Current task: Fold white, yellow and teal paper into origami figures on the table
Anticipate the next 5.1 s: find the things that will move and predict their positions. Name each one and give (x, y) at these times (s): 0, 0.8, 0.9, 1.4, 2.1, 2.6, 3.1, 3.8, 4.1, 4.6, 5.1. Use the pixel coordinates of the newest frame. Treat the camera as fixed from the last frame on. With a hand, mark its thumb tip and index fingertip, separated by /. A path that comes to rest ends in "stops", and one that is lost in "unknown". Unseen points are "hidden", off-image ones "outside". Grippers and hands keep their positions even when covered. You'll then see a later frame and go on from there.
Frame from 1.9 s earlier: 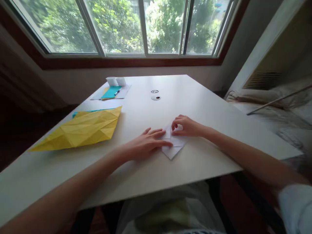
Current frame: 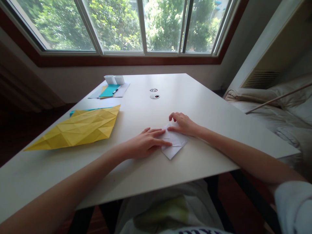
folded white origami paper: (172, 140) (172, 139) (172, 139) (162, 130) (167, 134) (166, 138) (164, 133) stops
left hand: (159, 144)/(172, 146) (160, 145)/(171, 145) (159, 144)/(170, 144) (154, 135)/(162, 131) (162, 142)/(166, 140) (159, 137)/(162, 135) (157, 136)/(157, 130) (159, 138)/(159, 129) (160, 140)/(160, 128) (160, 143)/(159, 128) (161, 143)/(160, 128)
right hand: (169, 128)/(170, 121) (170, 121)/(170, 117) (171, 120)/(171, 117) (169, 131)/(166, 132) (170, 128)/(164, 128) (170, 129)/(165, 131) (178, 124)/(170, 123) (176, 127)/(171, 129) (172, 127)/(170, 127) (168, 126)/(169, 125) (167, 127)/(168, 124)

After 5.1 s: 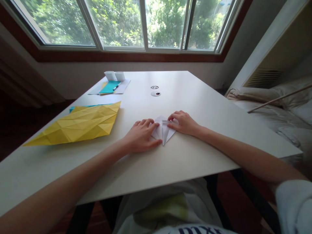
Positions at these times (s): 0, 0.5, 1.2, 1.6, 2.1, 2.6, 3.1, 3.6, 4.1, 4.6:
right hand: (168, 125)/(169, 121) (168, 125)/(166, 124) (165, 138)/(164, 127) (164, 143)/(164, 126) (171, 142)/(162, 127) (166, 136)/(161, 123) (173, 129)/(166, 128) (173, 134)/(168, 134) stops

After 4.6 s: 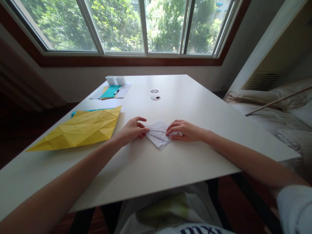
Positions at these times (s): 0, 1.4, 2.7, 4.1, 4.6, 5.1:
folded white origami paper: (160, 135) (165, 135) (165, 123) (170, 139) (169, 140) (167, 140)
left hand: (152, 129)/(148, 122) (155, 136)/(157, 135) (153, 127)/(151, 126) (161, 153)/(169, 150) (161, 146)/(167, 140) (160, 151)/(166, 146)
right hand: (171, 138)/(167, 138) (170, 131)/(170, 123) (173, 124)/(172, 122) (177, 134)/(168, 129) (180, 134)/(170, 133) (177, 134)/(171, 133)

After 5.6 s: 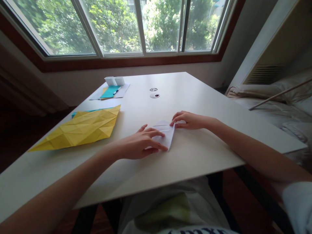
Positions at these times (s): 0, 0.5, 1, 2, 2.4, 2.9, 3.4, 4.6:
left hand: (156, 149)/(167, 151) (156, 149)/(168, 148) (155, 148)/(168, 145) (155, 147)/(167, 146) (156, 147)/(166, 147) (158, 145)/(166, 139) (159, 147)/(169, 140) (154, 133)/(160, 124)
right hand: (175, 127)/(170, 128) (176, 126)/(168, 122) (172, 131)/(169, 131) (168, 134)/(168, 130) (168, 142)/(167, 130) (170, 143)/(166, 130) (169, 139)/(162, 127) (169, 134)/(163, 134)

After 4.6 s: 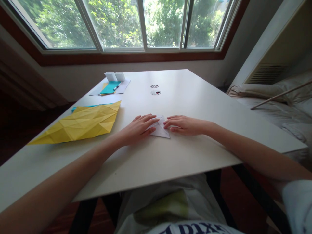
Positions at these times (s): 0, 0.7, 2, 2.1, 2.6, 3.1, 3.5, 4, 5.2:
folded white origami paper: (161, 128) (163, 136) (171, 130) (171, 130) (171, 130) (170, 132) (172, 133) (173, 136) (175, 135)
left hand: (155, 129)/(160, 121) (155, 133)/(160, 135) (161, 143)/(170, 134) (161, 143)/(169, 134) (161, 145)/(168, 135) (162, 145)/(169, 135) (163, 145)/(169, 137) (166, 149)/(174, 138) (169, 152)/(176, 139)
right hand: (170, 130)/(164, 130) (170, 128)/(165, 128) (173, 126)/(171, 118) (173, 126)/(173, 118) (176, 126)/(173, 122) (177, 129)/(174, 128) (177, 130)/(174, 131) (177, 138)/(170, 128) (168, 119)/(171, 118)

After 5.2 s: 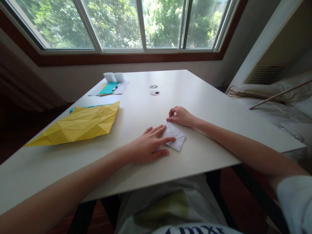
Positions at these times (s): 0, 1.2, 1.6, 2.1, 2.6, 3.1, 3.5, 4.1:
folded white origami paper: (174, 136) (174, 136) (174, 136) (164, 131) (162, 130) (162, 127) stops
left hand: (168, 153)/(175, 140) (169, 152)/(175, 139) (169, 152)/(174, 140) (158, 140)/(166, 133) (157, 140)/(160, 135) (157, 134)/(159, 134) (157, 130)/(158, 133) (156, 130)/(159, 132)
right hand: (167, 119)/(170, 118) (173, 120)/(168, 120) (171, 119)/(165, 120) (173, 130)/(168, 130) (170, 136)/(167, 131) (169, 137)/(167, 131) (167, 127)/(167, 130) (168, 127)/(163, 127)

